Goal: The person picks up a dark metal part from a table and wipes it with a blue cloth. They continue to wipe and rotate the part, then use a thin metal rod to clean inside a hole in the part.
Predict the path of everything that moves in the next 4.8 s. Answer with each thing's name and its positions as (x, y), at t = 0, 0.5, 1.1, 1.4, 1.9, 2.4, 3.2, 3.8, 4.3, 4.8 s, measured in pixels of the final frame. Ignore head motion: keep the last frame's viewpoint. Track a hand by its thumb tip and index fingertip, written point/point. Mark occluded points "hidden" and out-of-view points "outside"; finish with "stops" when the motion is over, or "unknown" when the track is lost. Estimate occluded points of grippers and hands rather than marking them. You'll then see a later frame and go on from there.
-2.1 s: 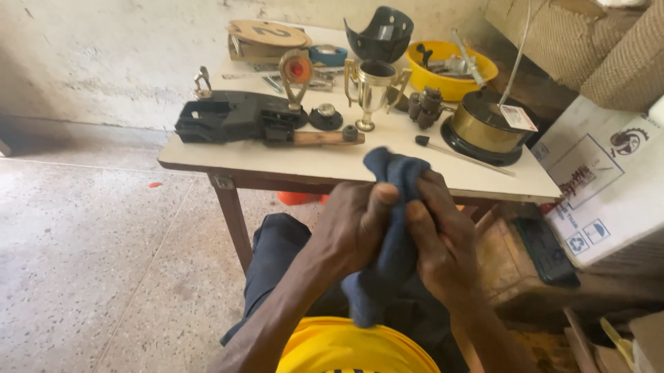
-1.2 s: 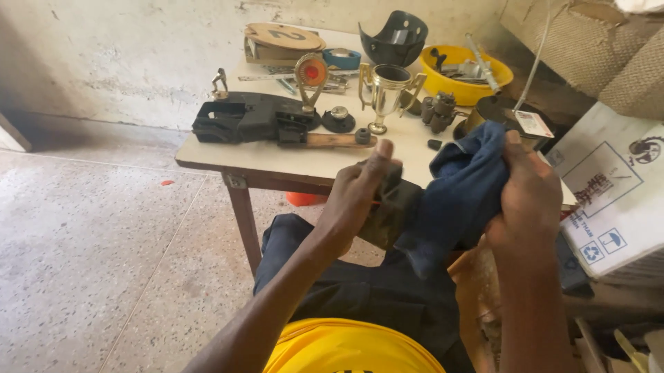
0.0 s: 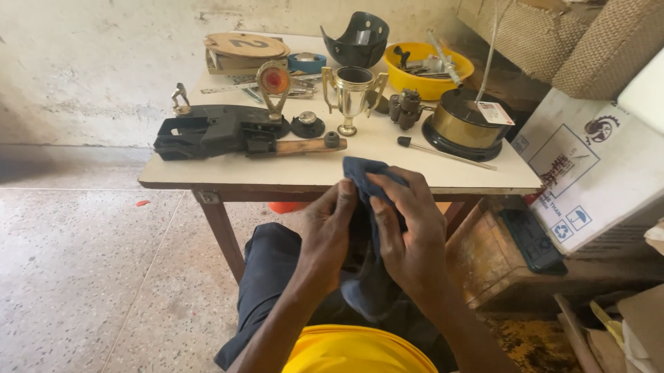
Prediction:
dark angular hollow part: (359, 226) (347, 219) (334, 191) (343, 193) (343, 197) (320, 185) (344, 214) (334, 226) (347, 197) (342, 207)
blue cloth: (368, 233) (412, 218) (362, 289) (370, 257) (389, 267) (359, 285) (378, 254) (381, 261) (373, 248) (367, 250)
left hand: (353, 177)/(377, 196) (325, 169)/(361, 174) (301, 151)/(334, 166) (312, 154)/(345, 146) (308, 156)/(345, 152) (275, 163)/(324, 163) (381, 229)/(360, 202) (382, 212)/(363, 189) (366, 204)/(315, 178) (353, 202)/(345, 170)
right hand: (377, 197)/(372, 175) (456, 127)/(446, 130) (363, 235)/(362, 224) (374, 204)/(384, 179) (386, 207)/(393, 189) (353, 246)/(352, 230) (379, 188)/(376, 195) (406, 178)/(391, 173) (387, 176)/(377, 170) (363, 216)/(364, 185)

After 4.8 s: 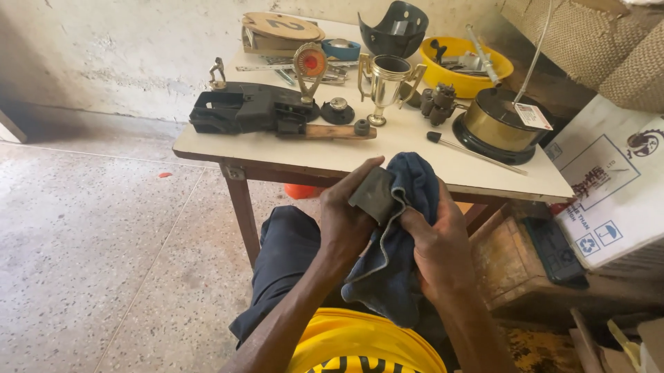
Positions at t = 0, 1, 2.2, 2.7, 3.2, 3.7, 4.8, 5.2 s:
dark angular hollow part: (373, 195) (360, 195) (364, 182) (358, 187) (353, 185) (358, 199) (365, 208) (376, 206)
blue cloth: (397, 238) (428, 250) (424, 235) (393, 266) (387, 286) (390, 257) (397, 246) (446, 236)
left hand: (385, 191)/(381, 157) (381, 190)/(380, 159) (366, 178)/(360, 150) (358, 175)/(344, 148) (350, 175)/(345, 153) (362, 178)/(353, 160) (369, 189)/(358, 168) (393, 212)/(398, 170)
right hand: (397, 205)/(400, 175) (435, 186)/(438, 188) (405, 198)/(411, 166) (384, 217)/(383, 201) (381, 242)/(370, 237) (390, 217)/(398, 191) (388, 209)/(409, 174) (469, 161)/(476, 153)

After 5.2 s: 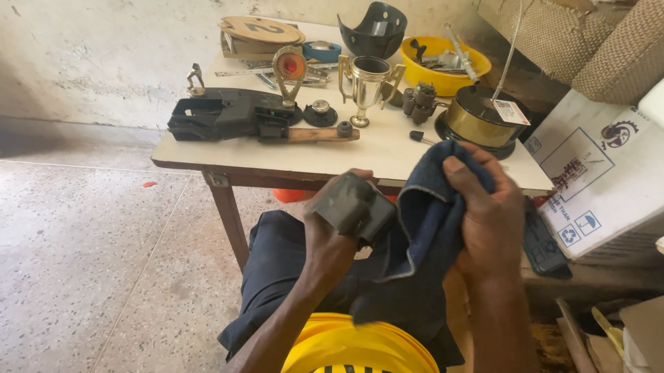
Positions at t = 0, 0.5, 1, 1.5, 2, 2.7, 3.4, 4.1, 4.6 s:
dark angular hollow part: (355, 207) (361, 219) (366, 228) (382, 223) (377, 226) (370, 230) (381, 236) (384, 244) (367, 236)
blue cloth: (425, 233) (400, 254) (391, 251) (473, 162) (387, 224) (409, 217) (416, 243) (435, 236) (450, 250)
left hand: (372, 212)/(374, 170) (376, 217)/(373, 219) (381, 231)/(378, 234) (388, 224)/(390, 199) (391, 241)/(360, 170) (393, 220)/(403, 220) (412, 250)/(409, 212) (416, 266)/(417, 215) (388, 239)/(410, 209)
right hand: (444, 158)/(451, 150) (375, 234)/(351, 194) (362, 191)/(359, 188) (481, 93)/(508, 81) (376, 188)/(371, 198) (397, 210)/(380, 165) (416, 227)/(390, 196) (432, 206)/(425, 162) (461, 193)/(463, 188)

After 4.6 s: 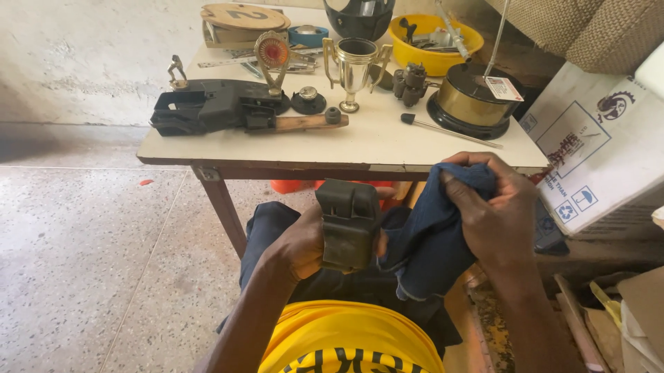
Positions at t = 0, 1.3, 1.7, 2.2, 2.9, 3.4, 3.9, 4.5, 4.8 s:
dark angular hollow part: (349, 224) (345, 215) (348, 209) (361, 219) (362, 222) (361, 225) (345, 229) (345, 216) (359, 223)
blue cloth: (436, 233) (403, 273) (427, 242) (421, 236) (422, 263) (438, 276) (440, 247) (408, 267) (416, 271)
left hand: (368, 225)/(393, 194) (366, 217)/(382, 202) (365, 223)/(371, 213) (383, 233)/(396, 212) (373, 237)/(387, 218) (374, 234)/(383, 213) (367, 222)/(390, 187) (371, 231)/(373, 169) (364, 238)/(361, 155)
right hand: (445, 175)/(447, 169) (419, 237)/(412, 240) (420, 210)/(417, 186) (400, 230)/(373, 205) (388, 240)/(374, 218) (385, 236)/(374, 218) (417, 183)/(420, 156) (375, 220)/(385, 210) (376, 234)/(356, 186)

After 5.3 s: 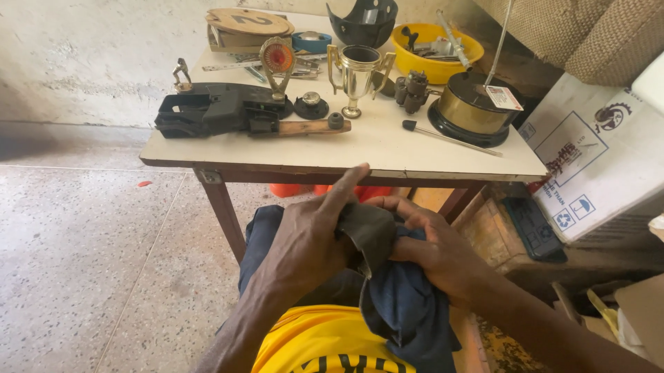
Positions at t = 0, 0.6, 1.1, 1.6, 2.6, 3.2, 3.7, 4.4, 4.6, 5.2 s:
dark angular hollow part: (368, 235) (328, 227) (362, 239) (350, 217) (364, 225) (354, 226) (346, 235) (347, 242) (354, 246) (356, 248)
blue cloth: (407, 298) (437, 282) (419, 298) (399, 296) (391, 223) (384, 213) (425, 214) (374, 266) (389, 232) (416, 208)
left hand: (353, 230)/(360, 166) (349, 212)/(383, 180) (344, 231)/(368, 155) (341, 193)/(357, 181) (366, 204)/(376, 213) (352, 201)/(365, 211) (356, 217)/(379, 221) (352, 208)/(373, 209) (334, 225)/(345, 224) (366, 219)/(367, 220)
right hand: (379, 243)/(363, 209) (426, 209)/(430, 203) (390, 237)/(361, 218) (373, 250)/(371, 191) (413, 164)/(408, 162) (395, 213)/(386, 184) (419, 213)/(431, 187) (378, 294)/(357, 246) (388, 256)/(376, 214) (408, 210)/(408, 174)

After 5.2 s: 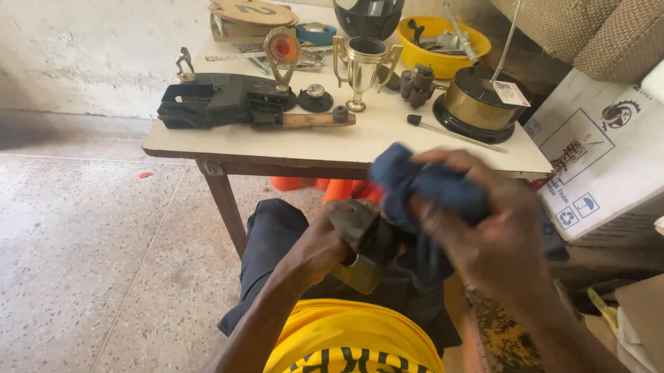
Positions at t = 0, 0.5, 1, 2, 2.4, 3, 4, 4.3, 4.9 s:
dark angular hollow part: (361, 241) hidden hidden (373, 212) (355, 212) (356, 213) (347, 211) (352, 209) (345, 207)
blue cloth: (425, 202) (371, 233) (390, 226) (452, 223) (388, 222) (387, 224) (389, 243) (389, 241) (419, 232)
left hand: (371, 212)/(372, 213) (370, 221)/(368, 228) (367, 215)/(352, 237) (359, 207)/(351, 177) (338, 214)/(347, 180) (329, 205)/(354, 180) (346, 210)/(344, 180) (367, 218)/(348, 176) (340, 205)/(338, 174)
right hand: (417, 204)/(418, 167) (372, 235)/(373, 203) (392, 204)/(410, 175) (460, 186)/(491, 159) (382, 217)/(394, 179) (378, 227)/(379, 170) (381, 196)/(388, 177) (383, 195)/(392, 177) (414, 179)/(427, 181)

